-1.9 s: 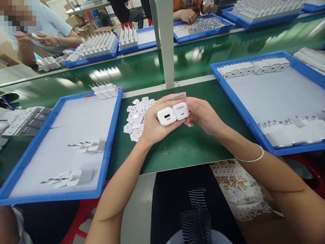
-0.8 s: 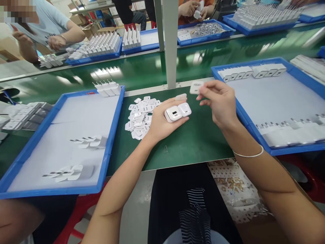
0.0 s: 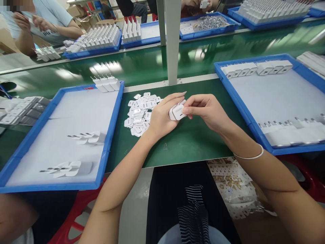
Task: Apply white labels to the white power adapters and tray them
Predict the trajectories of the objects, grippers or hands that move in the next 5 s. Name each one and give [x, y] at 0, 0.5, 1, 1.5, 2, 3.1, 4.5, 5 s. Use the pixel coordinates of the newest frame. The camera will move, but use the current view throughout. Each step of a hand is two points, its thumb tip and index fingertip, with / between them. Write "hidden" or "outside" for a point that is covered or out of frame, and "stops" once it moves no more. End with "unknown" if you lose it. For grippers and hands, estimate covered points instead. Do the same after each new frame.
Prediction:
pair of white power adapters: [176, 112] [177, 111] [177, 111] [177, 111] [177, 113] [182, 112] hidden [92, 115]
left hand: [187, 112]/[188, 101] [187, 112]/[188, 100] [188, 112]/[188, 101] [189, 111]/[188, 100] [187, 112]/[189, 102] [193, 114]/[197, 101] unknown
right hand: [181, 113]/[185, 113] [179, 113]/[188, 113] [177, 112]/[187, 113] [177, 112]/[189, 107] [177, 114]/[189, 109] [174, 123]/[180, 103] [305, 91]/[312, 83] [286, 68]/[306, 59]

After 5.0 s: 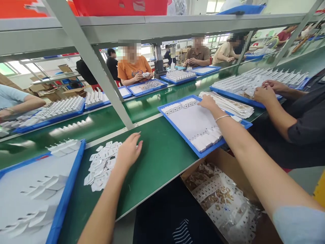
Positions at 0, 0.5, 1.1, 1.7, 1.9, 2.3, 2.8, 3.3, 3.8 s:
pair of white power adapters: [194, 102] [193, 102] [128, 142] [129, 148] [127, 148] [125, 147] [128, 150] [132, 146] [129, 147]
left hand: [140, 141]/[141, 136] [141, 144]/[142, 136] [131, 146]/[132, 136] [140, 147]/[129, 131] [137, 148]/[126, 132] [135, 144]/[125, 131] [139, 153]/[126, 131] [139, 148]/[135, 135] [139, 151]/[135, 141]
right hand: [197, 105]/[203, 99] [190, 102]/[201, 91] [129, 142]/[125, 130] [130, 142]/[130, 138] [129, 156]/[127, 139] [126, 154]/[124, 138] [131, 150]/[129, 146] [136, 139]/[131, 142] [134, 137]/[134, 134]

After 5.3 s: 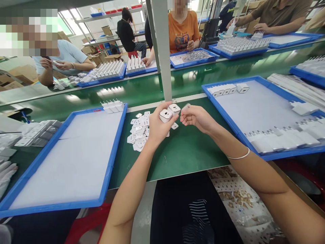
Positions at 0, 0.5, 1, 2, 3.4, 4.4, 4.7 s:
white printed label: [185, 109] [179, 104] [181, 111] [179, 113] [170, 108] [178, 111] [176, 110]
white printed label: hidden hidden hidden [174, 126] [174, 126] [180, 125] [182, 123]
left hand: [178, 116]/[173, 104] [184, 123]/[180, 112] [183, 120]/[180, 106] [184, 120]/[181, 109] [179, 115]/[171, 105] [181, 118]/[177, 106] [181, 116]/[172, 101]
right hand: [182, 114]/[182, 116] [180, 108]/[185, 114] [187, 112]/[192, 119] [182, 116]/[189, 121] [174, 126]/[179, 124] [181, 128]/[179, 124] [183, 122]/[182, 121]

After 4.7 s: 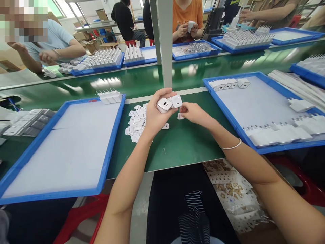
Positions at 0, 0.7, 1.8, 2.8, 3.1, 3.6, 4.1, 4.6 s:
pair of white power adapters: [170, 103] [174, 110] [175, 110] [176, 113] [176, 109] [177, 106] [180, 105] [177, 107]
white printed label: [181, 116] [177, 109] [175, 109] [177, 113] [173, 110] [172, 109] [174, 109] hidden
left hand: [182, 108]/[173, 91] [179, 111]/[180, 97] [179, 111]/[181, 99] [176, 113]/[184, 99] [183, 110]/[181, 96] [185, 108]/[177, 83] [175, 112]/[173, 97] [170, 115]/[170, 104]
right hand: [182, 116]/[181, 114] [179, 108]/[184, 109] [177, 108]/[181, 109] [175, 110]/[181, 111] [178, 107]/[187, 99] [184, 96]/[171, 93] [181, 104]/[177, 93] [172, 112]/[170, 102]

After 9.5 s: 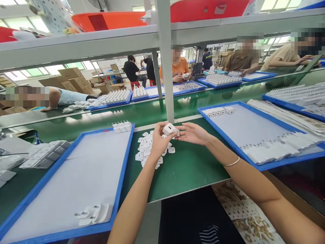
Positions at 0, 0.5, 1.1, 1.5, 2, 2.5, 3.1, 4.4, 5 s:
pair of white power adapters: [171, 130] [175, 129] [175, 130] [173, 135] [164, 126] [175, 134] [175, 133] [176, 135] [176, 135]
white printed label: hidden hidden hidden hidden [169, 143] [180, 124] [185, 122] [182, 131] [182, 131]
left hand: [177, 132]/[169, 126] [175, 132]/[168, 127] [177, 132]/[175, 126] [183, 141]/[175, 125] [171, 129]/[165, 126] [182, 138]/[180, 129] [181, 137]/[180, 127] [183, 136]/[183, 128] [184, 137]/[184, 128]
right hand: [181, 124]/[172, 129] [182, 134]/[178, 124] [180, 136]/[176, 130] [180, 139]/[176, 128] [167, 150]/[167, 147] [181, 127]/[184, 128] [186, 123]/[187, 127] [183, 132]/[186, 129] [182, 132]/[186, 129]

